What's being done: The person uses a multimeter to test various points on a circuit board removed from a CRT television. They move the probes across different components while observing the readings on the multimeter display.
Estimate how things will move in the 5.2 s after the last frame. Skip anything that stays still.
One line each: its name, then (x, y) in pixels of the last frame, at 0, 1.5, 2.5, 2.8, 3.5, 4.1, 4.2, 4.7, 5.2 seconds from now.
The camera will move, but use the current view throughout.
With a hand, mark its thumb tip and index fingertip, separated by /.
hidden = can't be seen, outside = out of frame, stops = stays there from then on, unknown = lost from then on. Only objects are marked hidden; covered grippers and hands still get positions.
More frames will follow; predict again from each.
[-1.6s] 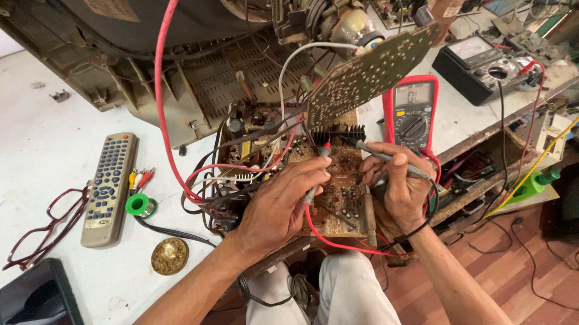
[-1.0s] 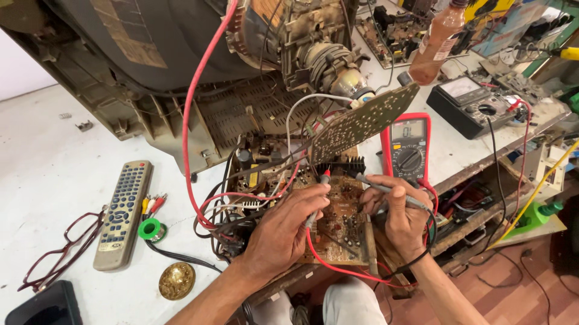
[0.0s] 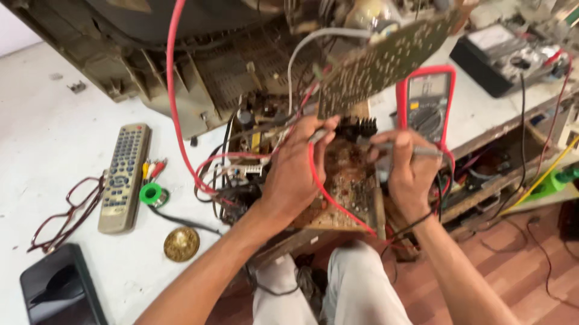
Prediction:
grey test probe with red lead: (319, 135) (318, 133) (311, 125) (313, 125) (300, 124) (293, 122) stops
grey test probe with black lead: (403, 148) (397, 142) (399, 140) (398, 142) (387, 147) (374, 152) stops
left hand: (327, 137)/(328, 123) (321, 139)/(318, 117) (319, 136)/(317, 119) (319, 134)/(316, 119) (308, 128)/(305, 113) (303, 125)/(298, 112) (302, 125)/(297, 111) (304, 130)/(297, 109) (306, 139)/(303, 114)
right hand: (401, 132)/(376, 141) (385, 134)/(376, 142) (390, 129)/(379, 142) (389, 130)/(378, 144) (367, 142)/(367, 141) (360, 151)/(355, 146) (359, 151)/(355, 146) (353, 150)/(348, 141) (351, 149)/(351, 140)

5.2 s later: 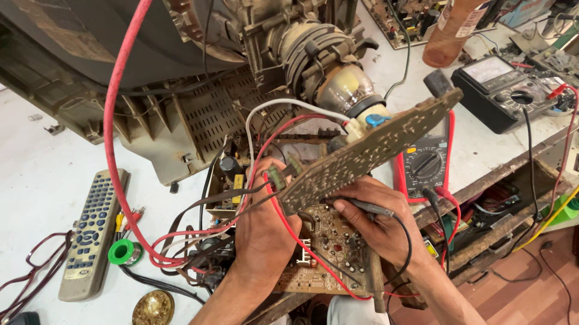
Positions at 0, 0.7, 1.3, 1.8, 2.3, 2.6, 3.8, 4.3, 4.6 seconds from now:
grey test probe with black lead: (362, 206) (363, 206) (361, 204) (358, 204) (356, 204) (355, 204) (355, 203) (366, 202) (389, 198)
left hand: (288, 195)/(282, 171) (286, 210)/(275, 161) (284, 184)/(272, 161) (286, 184)/(280, 171) (286, 182)/(281, 170) (285, 183)/(280, 170) (286, 180)/(281, 171) (288, 180)/(280, 169) (294, 181)/(284, 167)
right hand: (337, 204)/(337, 194) (337, 205)/(336, 193) (338, 205)/(333, 191) (337, 207)/(333, 192) (336, 206)/(332, 192) (336, 206)/(331, 191) (337, 207)/(330, 191) (345, 203)/(337, 189) (386, 191)/(366, 191)

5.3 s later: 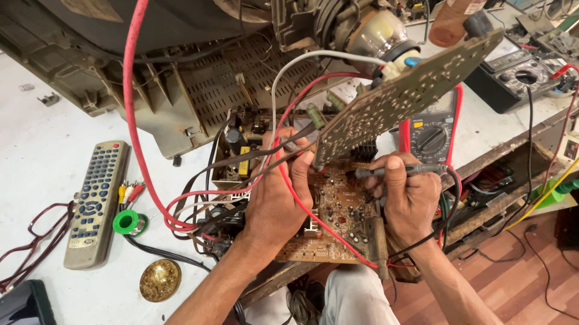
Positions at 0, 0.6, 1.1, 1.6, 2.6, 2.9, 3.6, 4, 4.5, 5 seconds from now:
grey test probe with red lead: (299, 152) (301, 149) (301, 150) (287, 147) (303, 156) (303, 156) (301, 149) (299, 149) (304, 153) (316, 160)
grey test probe with black lead: (396, 171) (395, 171) (394, 171) (393, 171) (392, 173) (392, 174) (392, 172) (389, 174) (413, 178) (425, 181)
left hand: (306, 154)/(294, 135) (309, 159)/(303, 139) (310, 157)/(302, 138) (299, 172)/(282, 141) (309, 161)/(306, 144) (309, 162)/(303, 140) (312, 161)/(305, 142) (307, 157)/(295, 135) (310, 158)/(308, 147) (322, 163)/(320, 148)
right hand: (393, 155)/(373, 170) (390, 156)/(373, 170) (388, 156)/(371, 169) (382, 156)/(367, 169) (382, 161)/(367, 174) (382, 161)/(367, 173) (382, 159)/(368, 169) (376, 164)/(366, 168) (416, 168)/(393, 173) (443, 171)/(412, 177)

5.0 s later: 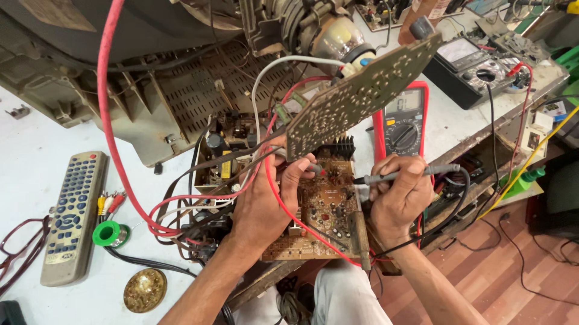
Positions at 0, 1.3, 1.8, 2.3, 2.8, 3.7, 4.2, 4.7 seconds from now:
grey test probe with red lead: (297, 160) (287, 166) (291, 171) (308, 172) (326, 182) (413, 220) (505, 187) (450, 170)
grey test probe with black lead: (403, 174) (380, 172) (371, 188) (355, 181) (362, 186) (421, 210) (503, 178) (467, 151)
brown TV main circuit board: (286, 194) (286, 194) (286, 194) (286, 194) (286, 194) (279, 201) (301, 219) (303, 216)
red digital multimeter: (402, 125) (402, 125) (402, 125) (402, 125) (402, 125) (402, 125) (414, 132) (414, 120)
left hand: (303, 162)/(301, 147) (292, 164)/(288, 147) (296, 168)/(290, 150) (322, 184)/(319, 158) (293, 247)/(290, 208) (319, 231)/(290, 232) (321, 253)/(296, 243) (302, 253)/(282, 237)
right hand: (418, 164)/(391, 172) (383, 164)/(364, 175) (358, 173)/(348, 174) (329, 191)/(333, 170) (339, 192)/(341, 177) (394, 191)/(403, 187) (499, 158)/(488, 150) (435, 143)/(455, 143)

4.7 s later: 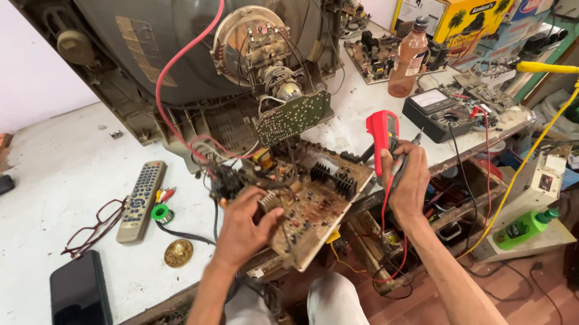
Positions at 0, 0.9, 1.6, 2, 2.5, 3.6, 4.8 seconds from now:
grey test probe with red lead: (396, 172) (365, 172) (398, 174) (332, 253) (256, 257) (280, 171) (283, 172)
grey test probe with black lead: (406, 158) (384, 154) (416, 163) (350, 233) (359, 242) (333, 194) (330, 197)
brown TV main circuit board: (291, 199) (286, 216) stops
red digital multimeter: (384, 142) (366, 138) stops
left hand: (282, 213)/(273, 205) (248, 217)/(242, 202) (221, 205)/(213, 187) (294, 258)/(301, 233) (273, 233)/(275, 220) (291, 170)/(283, 168) (293, 173)/(287, 176)
right hand: (384, 152)/(399, 153) (353, 157)/(378, 149) (385, 160)/(403, 162) (308, 246)/(335, 238) (324, 266)/(338, 275) (321, 191)/(316, 181) (317, 195)/(314, 185)

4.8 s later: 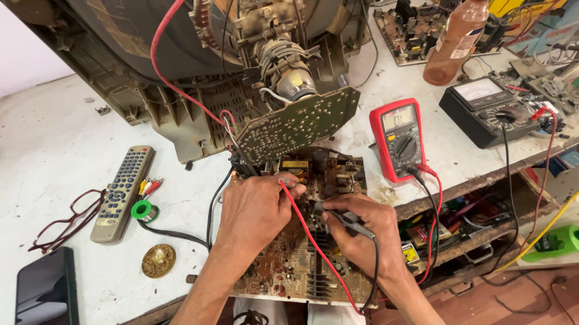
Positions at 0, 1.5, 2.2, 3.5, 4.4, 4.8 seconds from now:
grey test probe with red lead: (289, 183) (288, 180) (288, 179) (299, 167) (300, 168) (281, 166)
left hand: (300, 185)/(293, 187) (300, 184)/(290, 187) (301, 182)/(292, 183) (308, 180)/(288, 185) (305, 183)/(287, 178) (288, 172)/(279, 172)
right hand: (329, 216)/(326, 203) (328, 215)/(327, 201) (329, 214)/(328, 202) (329, 208)/(328, 194) stops

